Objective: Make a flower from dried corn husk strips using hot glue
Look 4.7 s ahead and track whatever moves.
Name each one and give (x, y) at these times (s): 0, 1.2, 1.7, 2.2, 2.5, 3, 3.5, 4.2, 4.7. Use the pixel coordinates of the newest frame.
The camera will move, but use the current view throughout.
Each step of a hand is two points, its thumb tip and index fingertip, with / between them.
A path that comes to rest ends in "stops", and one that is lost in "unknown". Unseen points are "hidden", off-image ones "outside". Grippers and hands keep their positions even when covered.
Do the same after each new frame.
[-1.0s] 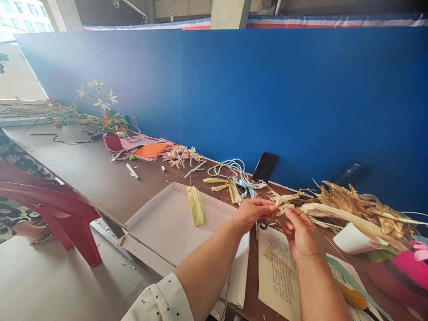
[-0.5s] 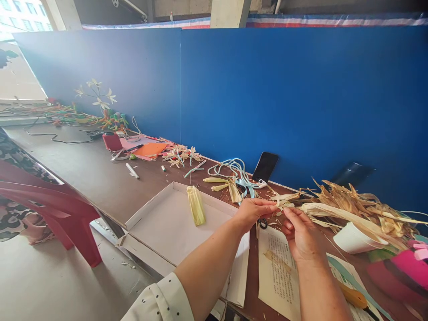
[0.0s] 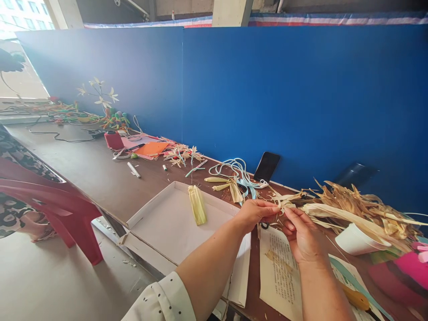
small corn husk flower: (283, 205) (279, 204) (280, 205) (275, 200) stops
yellow hot glue gun: (353, 297) (353, 297) (316, 269) (328, 237) (308, 229) (303, 228) stops
light blue ribbon: (348, 276) (348, 276) (348, 276) (311, 240) (283, 229) (276, 228) (277, 227) (273, 233) (269, 245)
left hand: (284, 207)/(282, 209) (280, 203)/(275, 205) (280, 205)/(275, 206) (275, 200)/(272, 202) stops
right hand: (284, 209)/(287, 208) (316, 217)/(317, 213) (334, 285)/(322, 268) (319, 244)/(320, 240) (299, 238)/(301, 230) (294, 234)/(299, 228) (293, 233)/(300, 230) (293, 234)/(300, 228) (294, 234)/(300, 233)

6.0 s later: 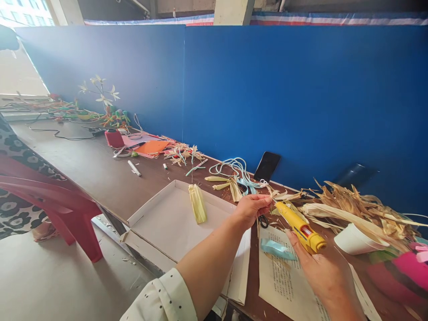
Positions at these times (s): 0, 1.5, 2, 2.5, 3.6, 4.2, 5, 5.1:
yellow hot glue gun: (301, 227) (327, 248) (330, 272) (339, 285) stops
right hand: (290, 232)/(297, 231) (320, 252)/(332, 251) (332, 281)/(334, 273) (309, 206)/(312, 204) (280, 200)/(280, 202) (279, 201)/(279, 204) (282, 200)/(280, 202) (284, 201)/(282, 202)

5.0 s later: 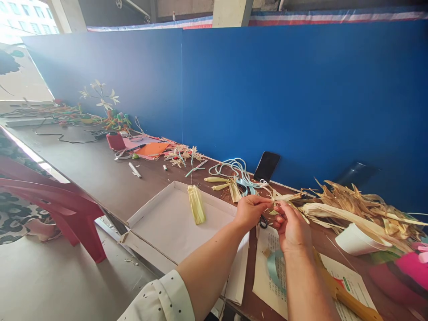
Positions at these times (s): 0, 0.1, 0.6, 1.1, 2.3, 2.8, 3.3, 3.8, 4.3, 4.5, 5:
right hand: (280, 201)/(279, 203) (281, 201)/(280, 202) (278, 201)/(278, 204) (278, 203)/(278, 205) (281, 202)/(282, 204) (272, 204)/(273, 202) (270, 205)/(270, 200) (272, 203)/(273, 203) (276, 203)/(276, 204) (278, 204)/(278, 204) (274, 205)/(274, 204)

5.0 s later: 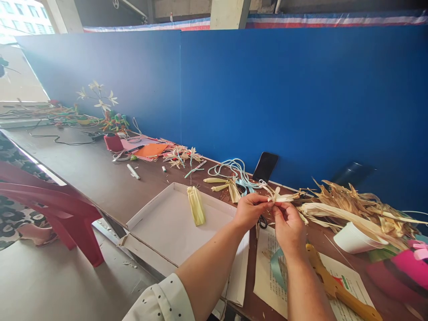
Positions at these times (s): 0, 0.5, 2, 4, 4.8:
small corn husk flower: (275, 198) (274, 198) (273, 197) (268, 192) (266, 192)
left hand: (275, 203)/(272, 200) (273, 202)/(272, 201) (269, 202)/(271, 201) (264, 196)/(265, 194) (267, 195)/(264, 198)
right hand: (274, 205)/(273, 204) (272, 205)/(275, 203) (285, 201)/(283, 199) (268, 226)/(269, 228) (282, 208)/(282, 207)

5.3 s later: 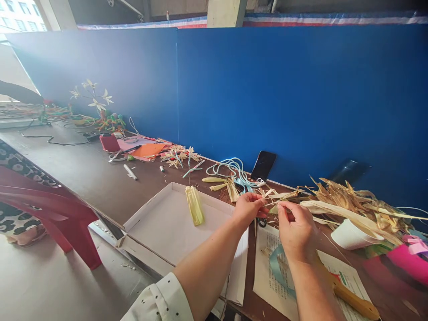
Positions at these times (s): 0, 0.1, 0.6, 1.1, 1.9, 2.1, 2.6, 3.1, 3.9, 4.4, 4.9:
small corn husk flower: (265, 195) (266, 195) (266, 192) (273, 197) (277, 199) (278, 200) (278, 201) (279, 201) (283, 205) stops
left hand: (270, 197)/(263, 199) (270, 197)/(263, 200) (265, 196)/(264, 196) (266, 201)/(270, 200) (278, 204)/(271, 203) (279, 205)/(271, 204) (279, 207)/(274, 205) (277, 208)/(275, 206) (282, 212)/(280, 208) (279, 209)/(277, 207) (279, 210)/(280, 210)
right hand: (281, 206)/(281, 202) (281, 206)/(280, 203) (276, 204)/(277, 208) (270, 202)/(270, 206) (282, 204)/(285, 206) stops

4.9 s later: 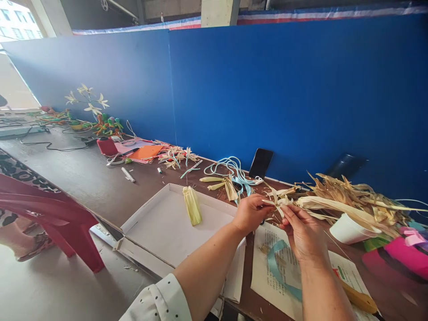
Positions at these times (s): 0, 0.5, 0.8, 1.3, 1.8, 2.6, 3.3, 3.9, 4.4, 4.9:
small corn husk flower: (279, 202) (279, 205) (279, 205) (278, 202) (279, 204) (279, 204) (279, 204) (277, 204) (277, 202) (272, 197)
yellow hot glue gun: (349, 292) (349, 292) (349, 292) (349, 292) (349, 292) (349, 292) (349, 292) (349, 292) (323, 273) hidden
left hand: (275, 207)/(277, 207) (276, 210)/(278, 210) (277, 212)/(280, 212) (275, 205)/(272, 204) (279, 209)/(274, 206) (277, 209)/(275, 207) (280, 212)/(275, 212) (280, 210)/(274, 210) (280, 210)/(271, 209) (274, 203)/(268, 205)

